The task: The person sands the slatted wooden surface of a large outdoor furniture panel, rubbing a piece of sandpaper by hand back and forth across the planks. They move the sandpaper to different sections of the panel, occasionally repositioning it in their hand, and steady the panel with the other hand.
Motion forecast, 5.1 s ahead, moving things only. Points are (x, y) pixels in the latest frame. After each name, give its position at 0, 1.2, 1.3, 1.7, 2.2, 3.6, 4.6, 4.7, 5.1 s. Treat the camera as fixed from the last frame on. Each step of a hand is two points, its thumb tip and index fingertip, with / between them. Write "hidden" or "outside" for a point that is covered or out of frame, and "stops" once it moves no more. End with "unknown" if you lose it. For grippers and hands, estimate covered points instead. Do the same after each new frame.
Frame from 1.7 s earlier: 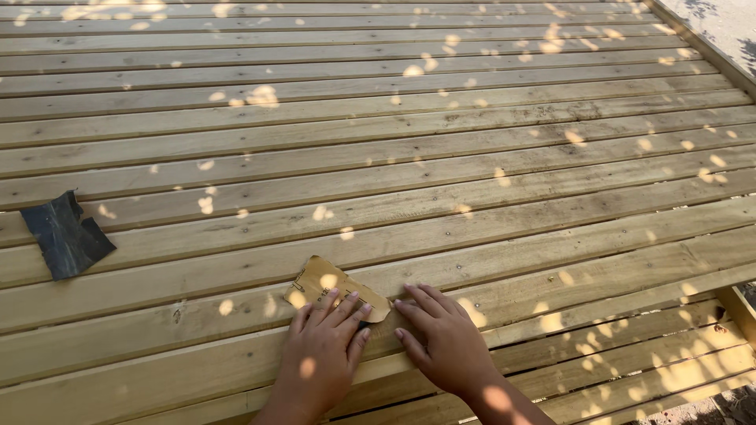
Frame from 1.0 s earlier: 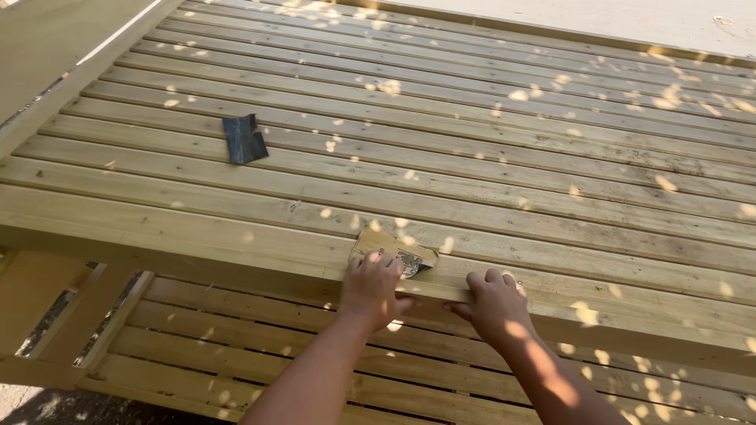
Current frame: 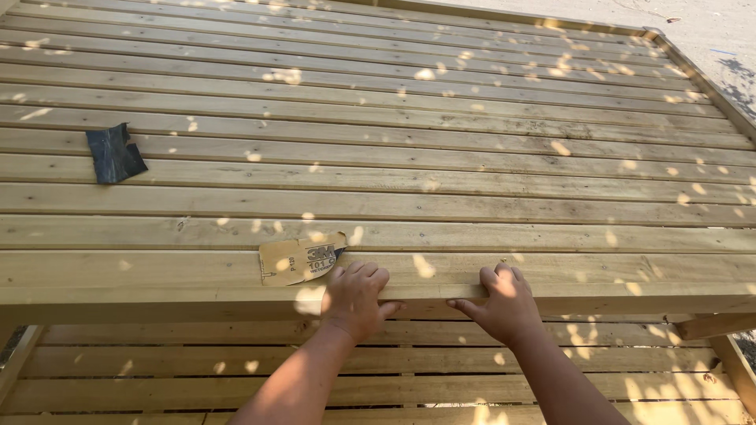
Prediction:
tan-backed sandpaper sheet: (300, 260) (300, 260) (300, 260) (300, 260) (300, 260) (334, 249) (349, 249) (337, 255) (360, 249)
left hand: (402, 306)/(382, 288) (462, 325)/(442, 304) (461, 326)/(439, 307) (486, 325)/(470, 304) (489, 322)/(475, 304) (347, 279)/(364, 258) (367, 284)/(390, 269) (354, 295)/(378, 278) (380, 285)/(402, 272)
right hand: (452, 305)/(486, 291) (591, 321)/(533, 308) (593, 322)/(538, 303) (591, 323)/(524, 309) (585, 320)/(517, 307) (424, 224)/(442, 203) (427, 219)/(436, 195) (425, 219)/(434, 196) (426, 212)/(426, 192)

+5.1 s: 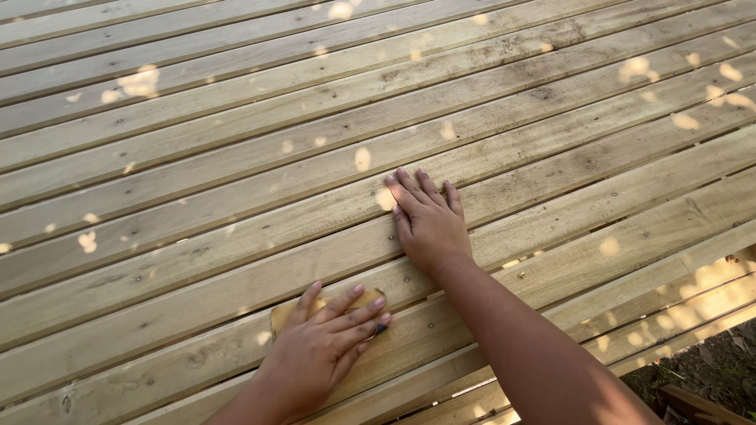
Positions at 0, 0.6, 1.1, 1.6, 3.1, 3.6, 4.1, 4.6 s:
tan-backed sandpaper sheet: (327, 316) (333, 310) (267, 334) (184, 344) (138, 358) (122, 328) (143, 304) (142, 307)
left hand: (369, 339)/(391, 309) (374, 340)/(398, 309) (306, 357)/(327, 327) (229, 347)/(243, 314) (92, 414)/(77, 402) (104, 409)/(89, 397) stops
right hand: (396, 209)/(388, 179) (396, 208)/(386, 179) (396, 206)/(385, 179) (402, 197)/(395, 170) (200, 384)/(163, 370) (179, 350)/(143, 332) (194, 331)/(164, 311) (190, 333)/(161, 314)

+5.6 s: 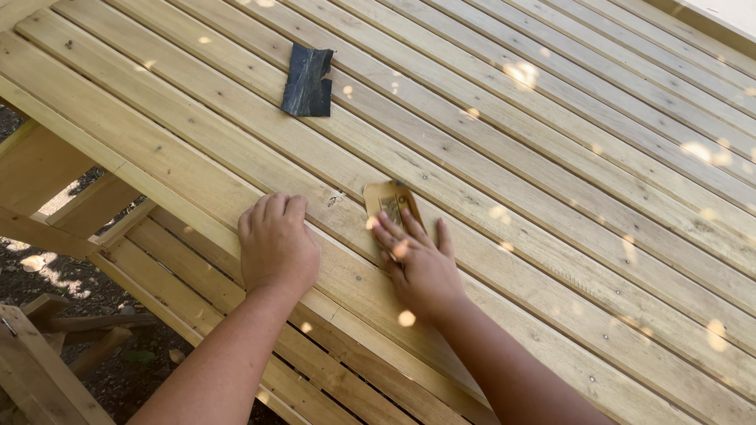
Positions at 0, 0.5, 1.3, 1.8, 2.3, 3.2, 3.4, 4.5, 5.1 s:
tan-backed sandpaper sheet: (392, 210) (406, 201) (410, 220) (410, 209) (405, 205) (418, 205) (414, 220) (454, 219) (466, 208)
left hand: (301, 221)/(300, 202) (302, 223)/(300, 202) (300, 225)/(300, 203) (297, 225)/(297, 203) (301, 227)/(299, 208) (312, 218)/(302, 185) stops
right hand: (389, 254)/(373, 224) (396, 242)/(384, 208) (409, 260)/(396, 238) (404, 248)/(394, 222) (402, 246)/(388, 219) (411, 246)/(399, 217) (403, 261)/(393, 228) (439, 248)/(436, 225) (446, 233)/(442, 217)

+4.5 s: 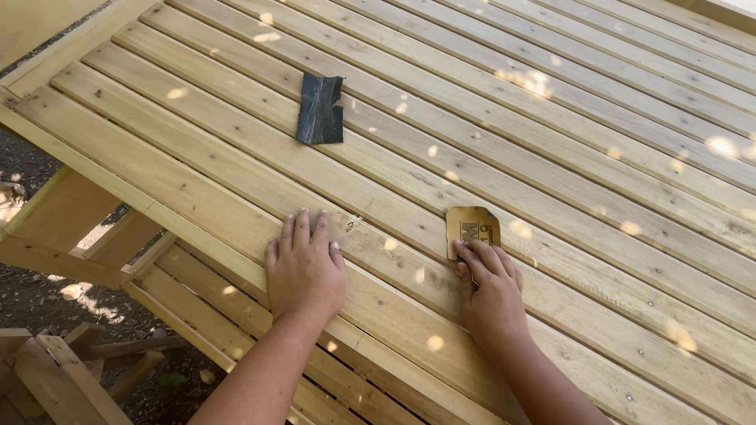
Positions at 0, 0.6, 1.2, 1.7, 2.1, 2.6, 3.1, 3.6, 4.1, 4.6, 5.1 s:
tan-backed sandpaper sheet: (472, 234) (485, 222) (486, 224) (395, 177) (471, 216) (368, 161) (427, 190) (414, 188) (528, 248) (444, 235) (455, 221)
left hand: (332, 245)/(321, 210) (329, 245)/(317, 211) (329, 248)/(318, 214) (329, 248)/(317, 212) (333, 250)/(319, 214) (336, 249)/(322, 213) (339, 251)/(325, 212) (332, 249)/(319, 215) (327, 245)/(323, 212) (442, 274)/(474, 243) (474, 251)/(485, 225)
right hand: (459, 264)/(455, 241) (466, 249)/(460, 233) (473, 252)/(466, 237) (382, 205)/(378, 192) (458, 245)/(452, 231) (356, 189)/(352, 175) (413, 222)/(407, 205) (409, 227)/(400, 199) (521, 278)/(517, 263) (459, 286)/(457, 264) (592, 301)/(621, 282)

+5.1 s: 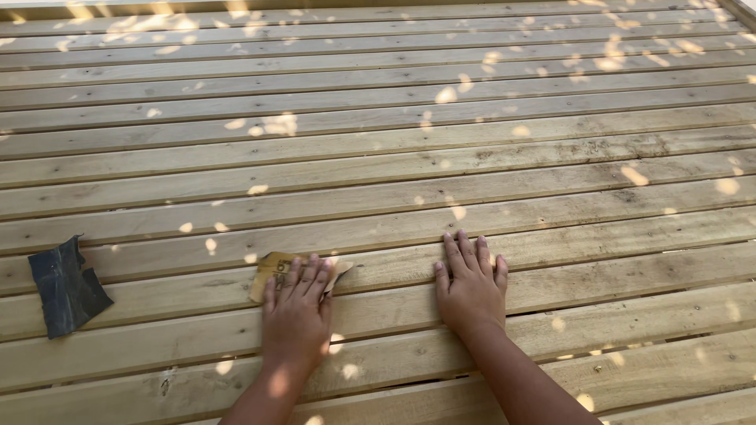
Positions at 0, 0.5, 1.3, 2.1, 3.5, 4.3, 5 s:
tan-backed sandpaper sheet: (298, 277) (321, 322) (365, 300) (397, 274) stops
left hand: (329, 292)/(327, 262) (348, 348)/(361, 314) (406, 315)/(423, 281) (445, 284)/(455, 259) (439, 283)/(449, 257) (443, 294)/(456, 272) (440, 295)/(454, 274)
right hand: (439, 265)/(449, 235) (478, 254)/(488, 226) (476, 255)/(480, 225) (480, 257)/(482, 227) stops

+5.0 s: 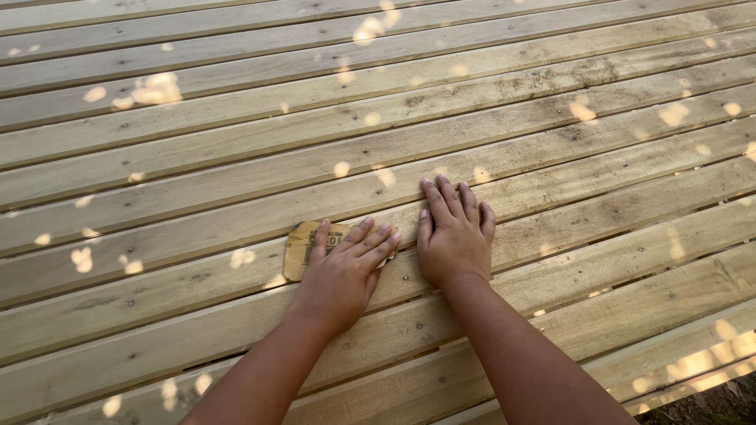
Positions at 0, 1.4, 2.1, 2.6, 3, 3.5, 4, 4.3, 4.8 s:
tan-backed sandpaper sheet: (334, 249) (334, 183) (254, 236) (266, 239) (39, 173) (279, 117) (317, 108) (130, 160) (271, 124)
left hand: (379, 265)/(395, 238) (372, 204)/(389, 185) (307, 250)/(318, 220) (312, 253)/(327, 229) (102, 138)/(94, 114) (313, 120)/(321, 107) (350, 110)/(355, 96) (178, 136)/(177, 118) (310, 130)/(315, 116)
right hand: (425, 214)/(428, 180) (399, 227)/(422, 198) (385, 190)/(403, 160) (363, 184)/(383, 147) (339, 140)/(364, 107) (354, 132)/(372, 104) stops

